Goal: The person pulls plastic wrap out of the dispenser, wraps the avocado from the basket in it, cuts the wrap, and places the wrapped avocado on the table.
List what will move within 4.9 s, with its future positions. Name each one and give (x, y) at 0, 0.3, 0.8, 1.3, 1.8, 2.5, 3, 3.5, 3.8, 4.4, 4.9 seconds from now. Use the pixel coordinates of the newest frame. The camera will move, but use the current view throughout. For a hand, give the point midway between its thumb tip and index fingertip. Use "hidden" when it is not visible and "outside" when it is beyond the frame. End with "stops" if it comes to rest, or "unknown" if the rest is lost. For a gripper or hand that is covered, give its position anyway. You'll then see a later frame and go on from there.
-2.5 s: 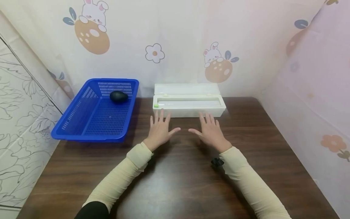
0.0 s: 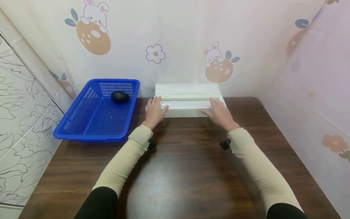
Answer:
right hand: (212, 104) (214, 102) (218, 104) (220, 105) (219, 103) (222, 103) (225, 102) (225, 100) (225, 99) (226, 98) (227, 97)

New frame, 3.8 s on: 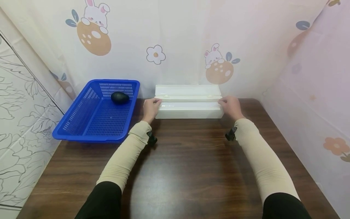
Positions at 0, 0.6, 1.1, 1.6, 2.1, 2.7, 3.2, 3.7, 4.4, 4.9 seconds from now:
clear plastic wrap sheet: (190, 103) (190, 103) (191, 102) (191, 102) (192, 101) (192, 100) (193, 99) (193, 98) stops
left hand: (166, 100) (166, 99) (165, 97) (165, 96) (164, 95) (164, 93) (164, 92) (164, 90) (163, 87) (163, 85)
right hand: (225, 101) (226, 99) (228, 98) (229, 96) (230, 95) (233, 93) (234, 92) (237, 90) (239, 89) (242, 86)

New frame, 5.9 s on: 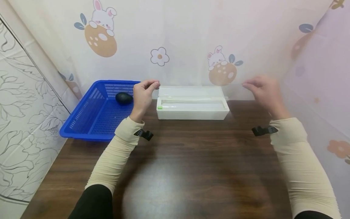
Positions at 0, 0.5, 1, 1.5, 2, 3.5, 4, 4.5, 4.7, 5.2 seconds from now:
clear plastic wrap sheet: (197, 94) (198, 93) (199, 92) (201, 92) (200, 96) (196, 125) (195, 132) (195, 134) stops
left hand: (163, 81) (161, 78) (161, 76) (160, 75) (158, 81) (161, 128) (164, 139) (168, 140) (168, 140) (167, 146)
right hand: (250, 83) (254, 81) (258, 79) (262, 81) (264, 93) (254, 144) (245, 148) (238, 146) (237, 146) (232, 153)

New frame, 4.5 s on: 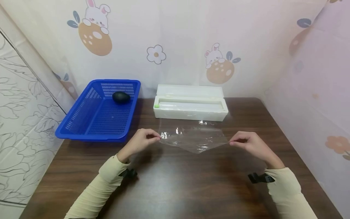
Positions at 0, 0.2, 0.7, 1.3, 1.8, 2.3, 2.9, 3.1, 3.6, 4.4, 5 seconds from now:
left hand: (165, 140) (165, 140) (165, 145) (164, 150) (163, 152) (163, 154) (161, 154) (161, 154) (161, 148) (160, 124) (151, 114)
right hand: (236, 145) (235, 145) (231, 151) (229, 156) stops

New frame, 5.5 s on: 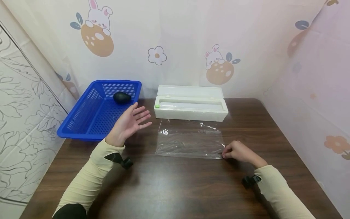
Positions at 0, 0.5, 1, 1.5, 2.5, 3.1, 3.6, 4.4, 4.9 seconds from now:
left hand: (145, 105) (137, 96) (132, 92) (125, 91) (114, 94) (115, 95) (117, 96) (119, 95) (123, 93)

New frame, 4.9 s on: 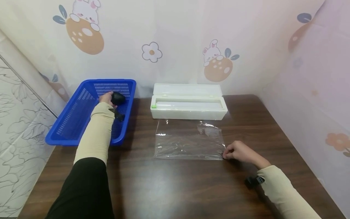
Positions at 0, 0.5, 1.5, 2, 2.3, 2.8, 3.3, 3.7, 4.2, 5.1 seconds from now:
dark green avocado: (117, 99) (118, 98) (118, 99) (117, 98) (116, 97) (116, 96) (115, 94) (114, 93) (113, 90) (113, 88)
left hand: (116, 92) (117, 93) (116, 94) (116, 91) (116, 90) (116, 90) (116, 88) (113, 87) (113, 85) (112, 83)

